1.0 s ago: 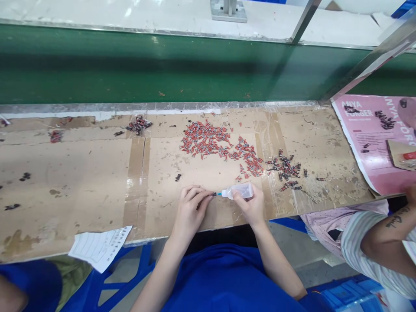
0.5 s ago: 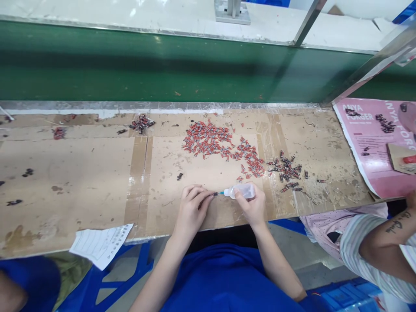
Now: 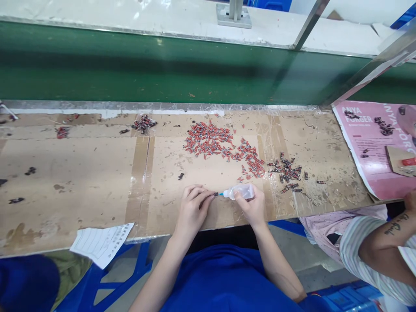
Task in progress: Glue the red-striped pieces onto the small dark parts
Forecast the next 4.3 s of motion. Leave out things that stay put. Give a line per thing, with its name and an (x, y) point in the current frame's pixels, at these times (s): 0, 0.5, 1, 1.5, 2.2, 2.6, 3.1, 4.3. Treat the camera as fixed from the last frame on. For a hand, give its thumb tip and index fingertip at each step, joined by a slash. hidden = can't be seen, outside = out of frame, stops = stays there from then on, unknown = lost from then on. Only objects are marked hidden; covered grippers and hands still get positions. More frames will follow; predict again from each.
clear glue bottle with blue tip: (240, 192) (243, 186) (207, 185) stops
small dark part: (215, 194) (212, 195) (189, 198) (207, 206) (224, 203) (225, 201) (224, 202) hidden
red-striped piece: (240, 179) (240, 179) (240, 179) (240, 182) (229, 204) (227, 201) (228, 200) hidden
left hand: (212, 195)/(216, 193) (208, 194)/(211, 194) (186, 202)/(186, 198) (204, 209)/(207, 205) (223, 207)/(224, 202) (224, 207)/(225, 202) (225, 205)/(226, 200) (181, 179)/(185, 179)
right hand: (235, 190)/(239, 196) (235, 190)/(243, 184) (202, 194)/(208, 177) (238, 182)/(235, 185) (232, 194)/(231, 203) (230, 196)/(232, 204) (230, 198)/(231, 204) (201, 192)/(206, 181)

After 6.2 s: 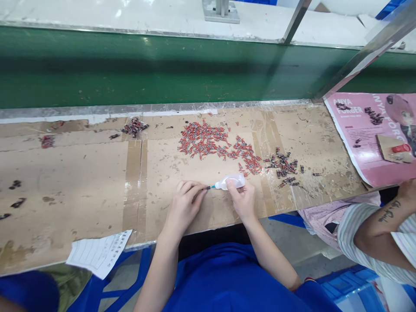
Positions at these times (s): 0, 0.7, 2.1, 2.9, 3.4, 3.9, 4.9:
clear glue bottle with blue tip: (231, 182) (225, 183) (224, 191) stops
small dark part: (207, 188) (198, 189) (204, 201) (226, 207) (225, 209) (244, 200) hidden
small dark part: (18, 203) (18, 203) (18, 203) (18, 203) (18, 203) (18, 203) (165, 192)
red-striped piece: hidden hidden (242, 178) (230, 205) (229, 207) (247, 200) hidden
left hand: (205, 190)/(208, 188) (194, 189)/(199, 188) (199, 205)/(200, 202) (220, 214)/(227, 207) (223, 212)/(226, 206) (241, 216)/(244, 200) unknown
right hand: (226, 180)/(226, 183) (218, 188)/(225, 178) (240, 179)/(237, 180) (229, 208)/(221, 204) (231, 209)/(222, 206) (251, 204)/(244, 202) (219, 194)/(221, 185)

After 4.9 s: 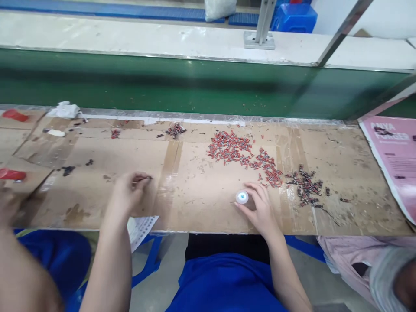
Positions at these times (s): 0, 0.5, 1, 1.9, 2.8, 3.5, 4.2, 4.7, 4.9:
clear glue bottle with blue tip: (242, 198) (265, 202) (275, 204) (259, 203) (262, 204) (236, 192) stops
small dark part: (197, 191) (232, 195) (232, 202) (234, 201) (234, 202) (220, 206) (237, 213) (244, 212) (247, 214)
red-striped piece: (260, 178) (260, 178) (260, 178) (260, 178) (260, 178) (260, 178) (263, 191) (257, 212) (254, 215)
right hand: (236, 201)/(239, 193) (259, 208)/(257, 195) (266, 203)/(265, 195) (254, 199)/(251, 205) (259, 199)/(255, 205) (228, 200)/(237, 185) (260, 191)/(257, 194) (258, 210)/(251, 213) (258, 211)/(247, 218)

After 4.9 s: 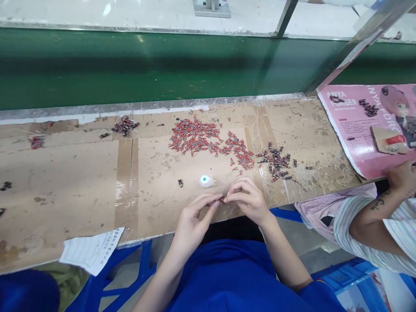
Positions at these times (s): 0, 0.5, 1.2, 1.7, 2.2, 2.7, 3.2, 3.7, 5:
clear glue bottle with blue tip: (207, 181) (207, 181) (207, 181) (207, 181) (207, 181) (188, 181) (200, 172) (225, 175) (225, 178)
small dark part: (221, 199) (224, 205) (217, 201) (249, 194) hidden hidden hidden hidden hidden
small dark part: (180, 183) (180, 183) (180, 183) (180, 183) (180, 183) (184, 182) (188, 181) (204, 186) (204, 186)
red-striped piece: (224, 199) (226, 205) (220, 199) (251, 192) hidden hidden hidden hidden hidden
left hand: (219, 203)/(224, 197) (224, 208)/(226, 203) (217, 204)/(216, 195) (226, 211)/(215, 195) (183, 184)/(176, 182) (182, 184)/(183, 183) (185, 184)/(188, 183) (201, 188)/(204, 187) (201, 188)/(203, 186)
right hand: (232, 194)/(222, 203) (231, 202)/(223, 206) (223, 202)/(218, 201) (251, 192)/(252, 187) (227, 187)/(232, 169) (195, 191)/(199, 173) (205, 173)/(205, 167) (227, 169)/(228, 180) (225, 173)/(226, 182)

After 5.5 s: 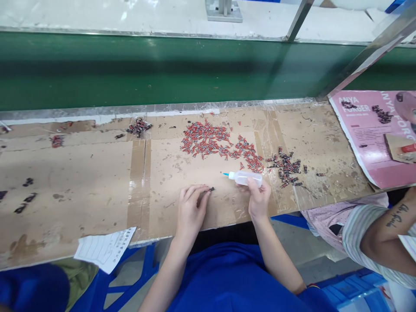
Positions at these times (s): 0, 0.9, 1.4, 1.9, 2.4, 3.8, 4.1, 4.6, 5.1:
clear glue bottle with blue tip: (246, 179) (210, 178) (210, 178) (210, 178) (210, 178) (210, 178) (211, 175) (219, 176) (243, 184)
small dark part: (211, 189) (208, 202) (224, 194) (224, 195) (226, 197) hidden hidden hidden hidden
small dark part: (30, 198) (30, 198) (30, 198) (30, 198) (30, 198) hidden (160, 182) (183, 189) (205, 196)
small dark part: (20, 209) (20, 209) (20, 209) (20, 209) (20, 209) hidden hidden (189, 183) (188, 183)
red-striped piece: hidden (249, 176) (225, 193) (225, 194) (227, 196) hidden hidden hidden hidden
left hand: (208, 191)/(210, 190) (207, 205)/(205, 201) (223, 200)/(222, 196) (224, 200)/(224, 197) (226, 198)/(227, 196) unknown
right hand: (245, 177)/(244, 180) (252, 175)/(249, 176) (228, 193)/(228, 194) (225, 195)/(226, 195) (228, 197)/(229, 195) (234, 184)/(241, 163) (212, 181)/(214, 169) (209, 181)/(210, 170) (240, 183)/(239, 183)

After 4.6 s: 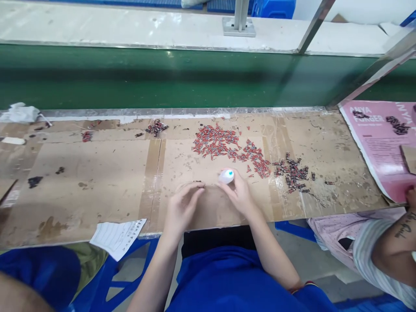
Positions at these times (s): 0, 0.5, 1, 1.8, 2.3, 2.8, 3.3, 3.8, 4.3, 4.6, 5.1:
clear glue bottle with blue tip: (227, 177) (250, 186) (236, 189) (235, 189) (242, 185) (214, 187) stops
small dark part: (191, 187) (212, 196) (213, 193) (213, 193) (213, 193) (210, 196) (222, 202) (227, 199) (228, 202) (229, 201) (230, 205)
red-striped piece: (250, 175) (250, 175) (250, 175) (250, 175) (250, 175) (250, 175) (249, 176) (229, 199) (229, 202) (229, 202) (232, 206)
left hand: (202, 189)/(205, 186) (210, 197)/(210, 192) (209, 197)/(210, 193) (209, 196)/(210, 194) (209, 195)/(210, 193) (209, 198)/(209, 194) (216, 206)/(219, 204) (223, 206)/(226, 201) (225, 206)/(227, 204) (225, 206)/(227, 204) (230, 208)/(233, 207)
right hand: (217, 182)/(218, 171) (246, 185)/(245, 186) (231, 189)/(233, 193) (231, 189)/(232, 193) (233, 189)/(238, 184) (210, 200)/(217, 178) (250, 177)/(247, 179) (231, 201)/(224, 198) (229, 204)/(224, 201) (230, 204)/(226, 202) (235, 208)/(229, 205)

